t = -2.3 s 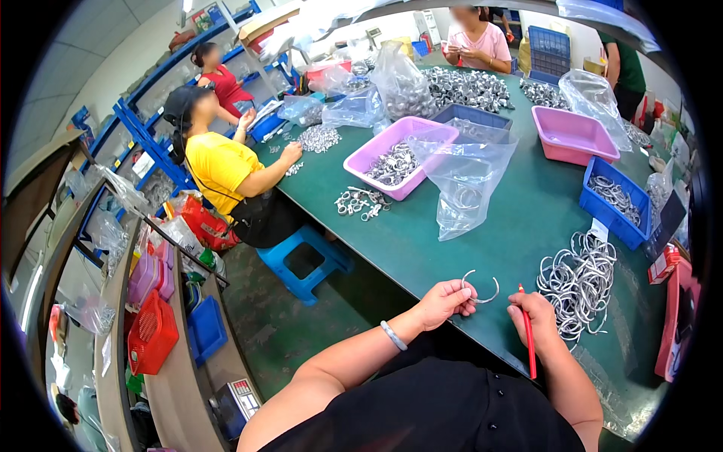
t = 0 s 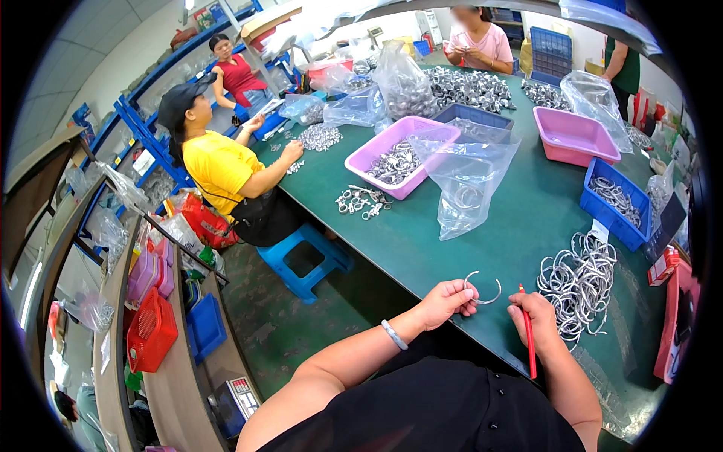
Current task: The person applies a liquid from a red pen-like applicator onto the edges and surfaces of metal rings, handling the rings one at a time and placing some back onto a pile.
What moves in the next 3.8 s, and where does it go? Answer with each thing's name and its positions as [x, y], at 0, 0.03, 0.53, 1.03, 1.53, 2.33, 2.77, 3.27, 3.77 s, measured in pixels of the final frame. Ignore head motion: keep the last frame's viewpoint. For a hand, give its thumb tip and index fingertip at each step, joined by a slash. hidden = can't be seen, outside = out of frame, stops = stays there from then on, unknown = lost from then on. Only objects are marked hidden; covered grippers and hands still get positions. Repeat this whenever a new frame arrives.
red pen-like applicator: hidden hidden hidden hidden [528, 331] [562, 321] [563, 326] [574, 337] [582, 330]
open silver metal ring: [482, 289] [482, 289] [482, 289] [483, 290] [482, 289] [506, 289] [510, 295] [505, 298] [509, 306]
left hand: [471, 290]/[476, 295] [471, 290]/[476, 295] [471, 290]/[476, 295] [471, 289]/[476, 296] [470, 289]/[475, 295] [486, 287]/[495, 292] [491, 290]/[498, 298] [488, 286]/[494, 297] [491, 291]/[496, 303]

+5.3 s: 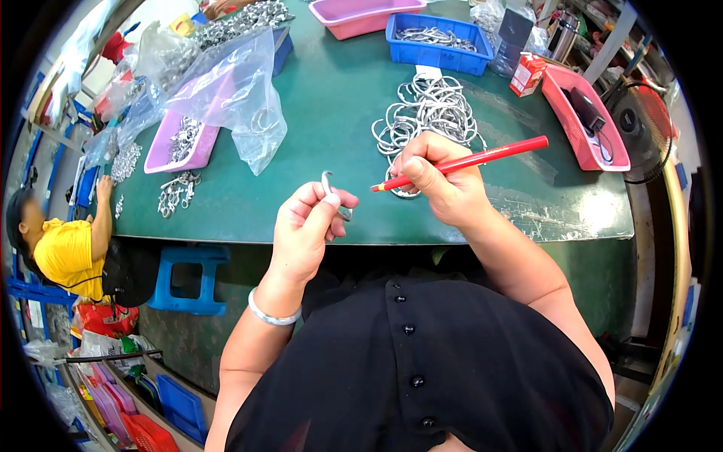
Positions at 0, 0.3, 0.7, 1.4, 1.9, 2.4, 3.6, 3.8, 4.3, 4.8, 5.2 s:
red pen-like applicator: [460, 164] [452, 161] [441, 155] [432, 155] [423, 164] [432, 154] [474, 168] [454, 168] [435, 155] stops
open silver metal ring: [336, 197] [357, 184] [370, 195] [367, 197] [382, 201] [379, 200] [340, 175] [352, 175] [368, 178] stops
left hand: [331, 193]/[341, 201] [360, 196]/[361, 191] [375, 206]/[376, 206] [369, 208]/[369, 209] [373, 205]/[372, 208] [373, 208]/[374, 208] [311, 176]/[332, 170] [323, 176]/[344, 170] [341, 182]/[362, 177] [356, 205]/[363, 177] [343, 191]/[358, 178]
right hand: [405, 163]/[405, 174] [392, 172]/[396, 183] [381, 177]/[397, 193] [376, 179]/[391, 191] [372, 196]/[396, 197] [379, 179]/[398, 189] [438, 161]/[415, 171] [411, 170]/[395, 176] [398, 167]/[394, 183] stops

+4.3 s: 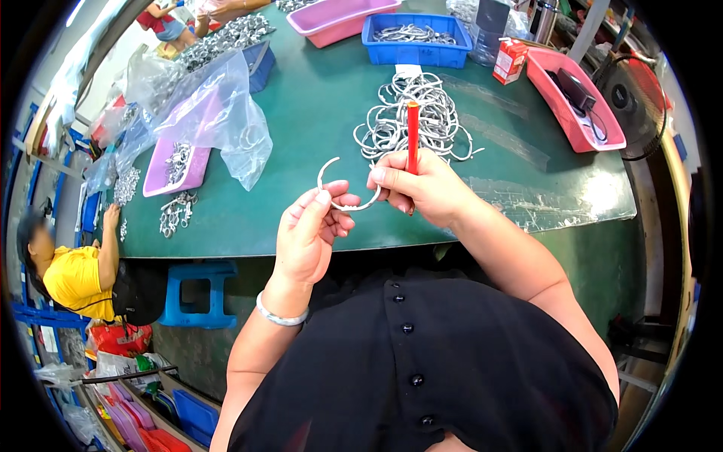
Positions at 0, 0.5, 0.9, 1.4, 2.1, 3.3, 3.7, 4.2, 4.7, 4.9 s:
red pen-like applicator: [412, 156] [414, 155] [413, 159] [412, 195] [414, 201] [446, 188] [494, 165] [522, 173] stops
open silver metal ring: [348, 186] [351, 186] [350, 187] [329, 209] [334, 215] [209, 95] hidden hidden hidden hidden
open silver metal ring: hidden hidden hidden hidden hidden hidden hidden [363, 139] [366, 131] [353, 125]
left hand: [322, 192]/[343, 185] [338, 214]/[343, 185] [325, 201]/[340, 187] [323, 195]/[336, 194] [324, 198]/[337, 195] [206, 118]/[203, 111] [187, 85]/[184, 73] [358, 134]/[355, 141] [363, 121]/[358, 130] [363, 107]/[357, 117]
right hand: [375, 173]/[374, 188] [380, 171]/[376, 186] [376, 175]/[377, 189] [373, 207]/[370, 204] [382, 214]/[384, 208] [409, 189]/[406, 179] [452, 155]/[444, 154] [494, 154]/[478, 156] [492, 157]/[477, 161] [493, 159]/[480, 164]

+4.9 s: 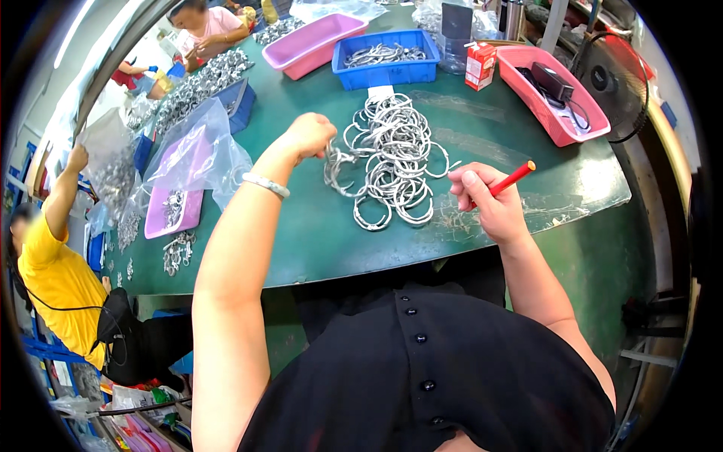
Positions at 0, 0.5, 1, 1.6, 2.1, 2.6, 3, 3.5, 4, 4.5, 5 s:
red pen-like applicator: [498, 186] [492, 184] [466, 181] [445, 179] [425, 170] [431, 171] [426, 177] [507, 170] [585, 208] [586, 205] [584, 201]
open silver metal ring: [332, 156] [321, 163] [323, 183] [320, 181] [364, 185] [362, 186] [362, 200] [455, 174] [541, 182] [544, 178] [544, 174]
left hand: [340, 137]/[335, 147] [327, 149]/[322, 156] [333, 164]/[324, 172] [333, 160]/[325, 173] [375, 211]/[372, 190] [340, 210]/[363, 209] [338, 207]/[353, 213] [390, 103]/[375, 87] [467, 40]/[423, 8] stops
right hand: [465, 173]/[453, 180] [457, 175]/[445, 182] [429, 180]/[420, 185] [411, 180]/[403, 188] [388, 183]/[387, 195] [395, 178]/[389, 189] [391, 191]/[387, 203] [476, 175]/[474, 184] [560, 193]/[562, 194] [562, 191]/[564, 191] [562, 188]/[563, 187]

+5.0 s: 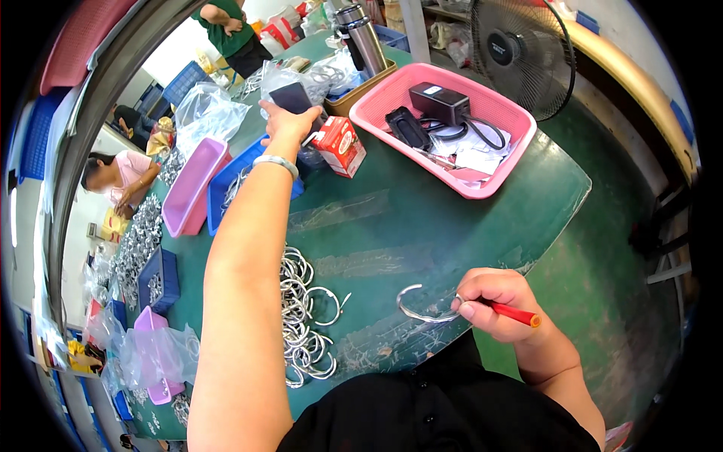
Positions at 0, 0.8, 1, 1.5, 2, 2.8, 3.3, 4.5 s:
red pen-like applicator: [498, 308] [406, 352] [373, 364] [328, 364] [341, 354] [376, 408] [341, 428] [327, 364]
open silver metal ring: [428, 304] [334, 355] [311, 369] [289, 366] [300, 367] [331, 422] [304, 428] [280, 361]
left hand: [316, 109]/[255, 105] [263, 334]/[255, 317] [275, 364]/[272, 348] [280, 380]/[286, 366] [290, 380]/[297, 370] [313, 426]/[321, 425] [292, 433]/[302, 431] [274, 366]/[278, 363]
right hand: [459, 308]/[461, 307] [364, 355]/[367, 355] [337, 371]/[339, 367] [312, 372]/[304, 367] [323, 366]/[323, 362] [357, 421]/[360, 414] [333, 430]/[332, 422] [312, 359]/[310, 347]

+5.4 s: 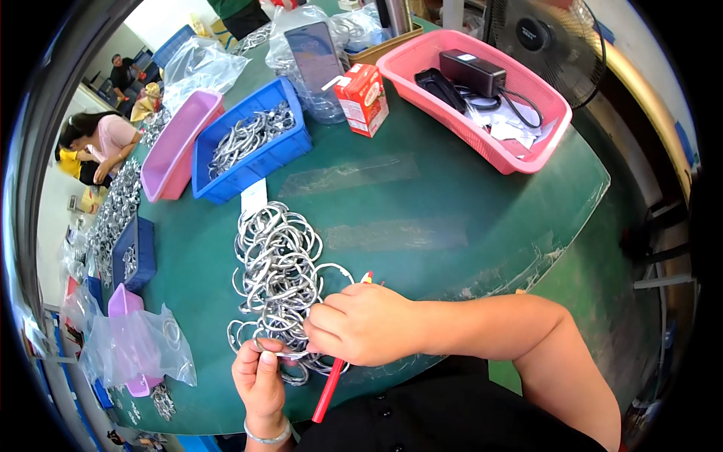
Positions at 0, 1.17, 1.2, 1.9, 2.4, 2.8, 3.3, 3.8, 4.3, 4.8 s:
red pen-like applicator: [342, 350] [350, 354] [350, 354] [357, 305] [314, 343] [304, 351] [296, 353] [298, 350] [315, 408] [323, 408]
open silver metal ring: [282, 346] [292, 344] [292, 345] [269, 335] [259, 372] [254, 377] [251, 377] [253, 373] [251, 389] [258, 390]
left hand: [268, 351]/[274, 347] [275, 351]/[283, 345] [275, 351]/[283, 346] [251, 347]/[265, 348] [245, 384]/[257, 382] [234, 390]/[254, 381] [235, 390]/[250, 377] [237, 387]/[250, 375] [239, 390]/[247, 378] [243, 393]/[253, 382]
right hand: [326, 344]/[325, 329] [327, 347]/[324, 327] [328, 347]/[324, 327] [311, 300]/[308, 296] [290, 368]/[288, 367] [280, 371]/[282, 372] [274, 373]/[279, 373] [276, 369]/[281, 371] [283, 401]/[276, 400] [292, 398]/[287, 397]

